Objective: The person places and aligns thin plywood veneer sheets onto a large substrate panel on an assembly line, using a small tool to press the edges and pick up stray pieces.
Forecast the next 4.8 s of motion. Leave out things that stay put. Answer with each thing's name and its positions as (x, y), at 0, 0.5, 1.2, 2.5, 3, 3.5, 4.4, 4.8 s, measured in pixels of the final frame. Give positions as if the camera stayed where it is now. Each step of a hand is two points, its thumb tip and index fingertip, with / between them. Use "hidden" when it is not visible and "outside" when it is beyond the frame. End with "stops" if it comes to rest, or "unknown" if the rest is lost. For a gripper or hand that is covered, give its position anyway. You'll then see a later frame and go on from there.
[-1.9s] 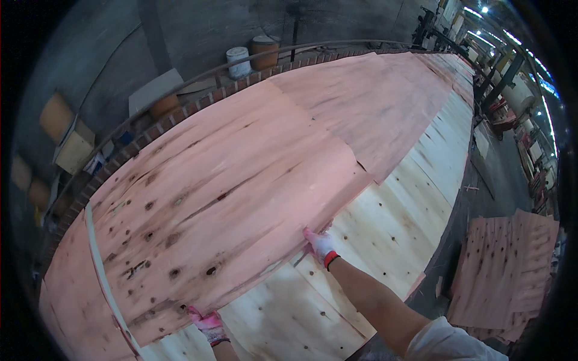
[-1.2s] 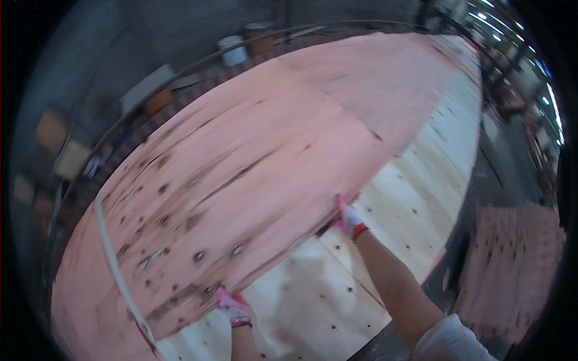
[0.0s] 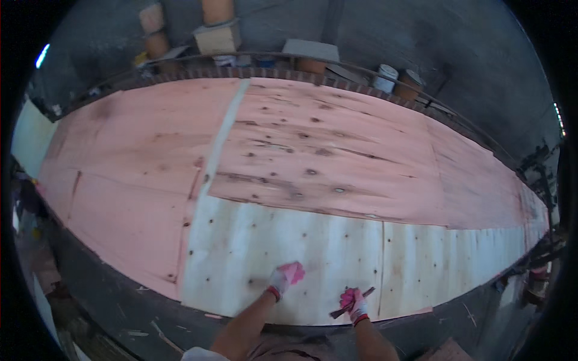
small flat knife tool: (351, 303) (341, 289) (231, 330) (161, 335) (153, 321) outside hidden hidden
left hand: (296, 264)/(300, 268) outside outside outside unknown
right hand: (357, 286)/(351, 294) (352, 272)/(340, 279) (217, 329)/(220, 329) (162, 341)/(165, 337) (156, 328)/(160, 326) outside unknown

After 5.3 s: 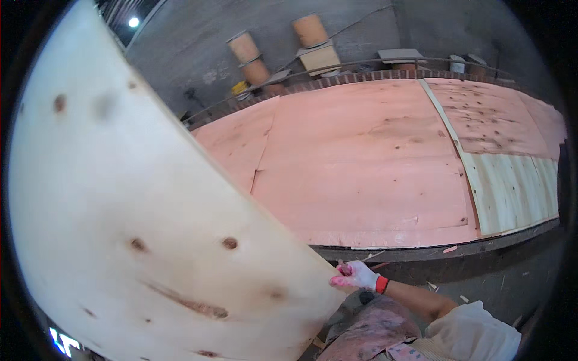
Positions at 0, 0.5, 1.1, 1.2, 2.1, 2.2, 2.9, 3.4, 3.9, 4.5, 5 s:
small flat knife tool: (343, 268) (320, 242) (320, 254) (318, 262) (307, 252) (311, 239) (488, 248) (483, 241) (480, 245) (475, 251) (446, 241)
pale veneer sheet with dark knots: (154, 244) (234, 158) (275, 189) (272, 191) (275, 189) (275, 187) (391, 166) (397, 158) (394, 163) stops
left hand: (246, 342)/(256, 334) (211, 282)/(221, 276) (241, 261)/(244, 267) (239, 261)/(243, 267) (233, 262)/(241, 270) (222, 266)/(231, 274) (294, 240)/(305, 240) (303, 219)/(308, 217) (301, 220)/(304, 221) (310, 229)/(314, 228) (312, 231)/(316, 239)
right hand: (335, 283)/(337, 280) (309, 244)/(315, 250) (322, 256)/(330, 251) (318, 270)/(325, 265) (305, 261)/(313, 262) (309, 248)/(317, 251) (486, 235)/(482, 237) (480, 230)/(478, 234) (470, 238)/(468, 242) (470, 244)/(470, 244) (439, 233)/(436, 239)

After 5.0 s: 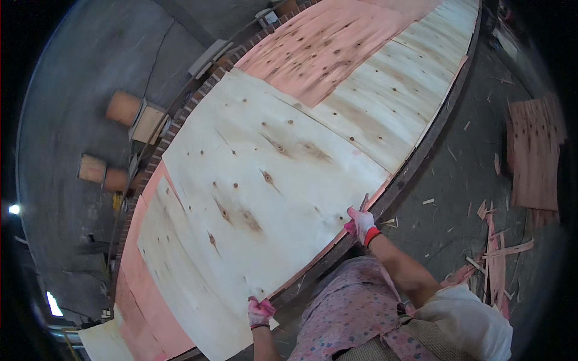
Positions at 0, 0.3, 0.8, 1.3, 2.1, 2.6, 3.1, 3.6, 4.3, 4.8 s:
small flat knife tool: (362, 208) (362, 212) (367, 205) (316, 256) (237, 306) (245, 286) (270, 285) (278, 283) (306, 328) outside
pale yellowish veneer sheet: (185, 266) (185, 266) (185, 266) (185, 266) (167, 285) (173, 274) (180, 274) (189, 266) (208, 194) (208, 194)
left hand: (251, 295)/(259, 298) (252, 295)/(257, 297) (260, 290)/(267, 288) (268, 334)/(275, 334) (216, 340)/(221, 339) (212, 329)/(218, 329) (218, 324)/(224, 323) (216, 319)/(221, 314) (234, 293)/(240, 299) (276, 331)/(277, 334)
right hand: (349, 209)/(352, 213) (351, 209)/(354, 213) (356, 205)/(359, 212) (315, 266)/(317, 266) (236, 315)/(245, 316) (245, 296)/(253, 295) (266, 294)/(273, 292) (276, 293)/(282, 284) (297, 338)/(302, 334) outside

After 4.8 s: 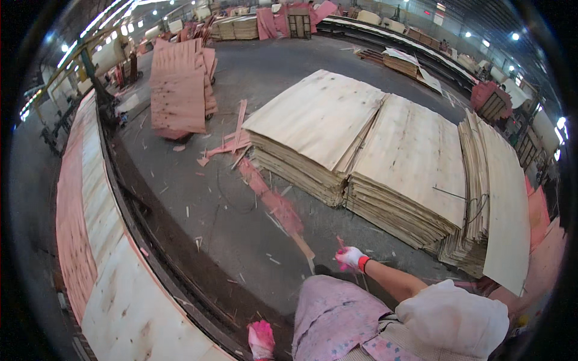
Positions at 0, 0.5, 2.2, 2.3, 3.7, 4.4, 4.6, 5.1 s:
small flat knife tool: (341, 246) (350, 186) (374, 133) (366, 132) (308, 356) (313, 333) (332, 340) outside
pale veneer sheet with small round knots: (411, 158) (411, 158) (320, 194) (320, 197) outside outside outside hidden
left hand: (250, 328)/(256, 328) (289, 349)/(296, 345) (364, 274)/(358, 275) (365, 278)/(358, 279) outside outside outside unknown
right hand: (335, 256)/(336, 256) (340, 193)/(340, 194) (362, 145)/(353, 143) (355, 145)/(347, 140) outside/(307, 349) (314, 341)/(315, 336) (338, 348)/(335, 343) outside

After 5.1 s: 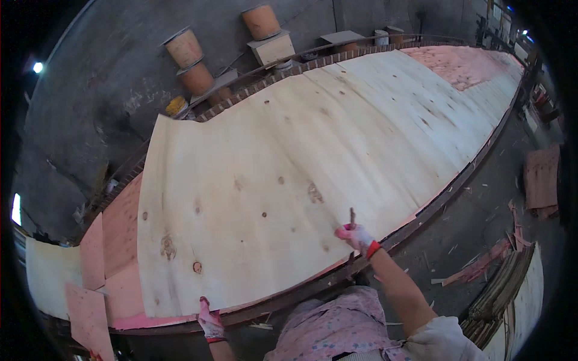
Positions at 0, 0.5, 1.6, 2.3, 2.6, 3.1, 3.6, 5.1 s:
small flat knife tool: (352, 227) (347, 249) (327, 239) (319, 266) (346, 245) outside (410, 335) (479, 347)
pale veneer sheet with small round knots: (239, 199) (235, 214) (230, 214) (231, 219) (244, 210) (226, 233) stops
left hand: (201, 302)/(205, 295) (203, 311)/(211, 307) (202, 304)/(210, 301) (265, 309)/(251, 300) (272, 287)/(260, 274) (292, 288)/(290, 267) (286, 281)/(278, 266) (436, 280)/(433, 279)
right hand: (339, 231)/(341, 232) (330, 257)/(334, 258) (326, 249)/(333, 248) (326, 271)/(322, 263) (338, 252)/(340, 251) outside/(369, 360) (403, 332)/(403, 332) (478, 351)/(483, 350)

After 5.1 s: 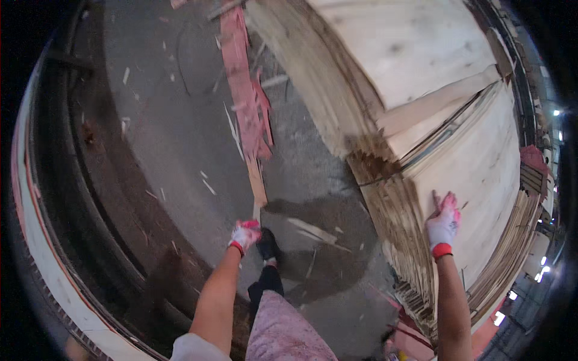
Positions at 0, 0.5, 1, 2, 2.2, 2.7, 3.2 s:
small flat knife tool: (436, 203) (440, 209) (443, 215) hidden hidden outside outside
narrow peach veneer scrap: (256, 183) (261, 183) (257, 190) outside outside outside outside
left hand: (261, 229)/(259, 227) (258, 189)/(262, 190) (261, 205)/(257, 197) outside outside outside outside
right hand: (441, 218)/(450, 197) (453, 227)/(455, 205) (446, 224)/(451, 201) (346, 280)/(345, 274) outside outside outside

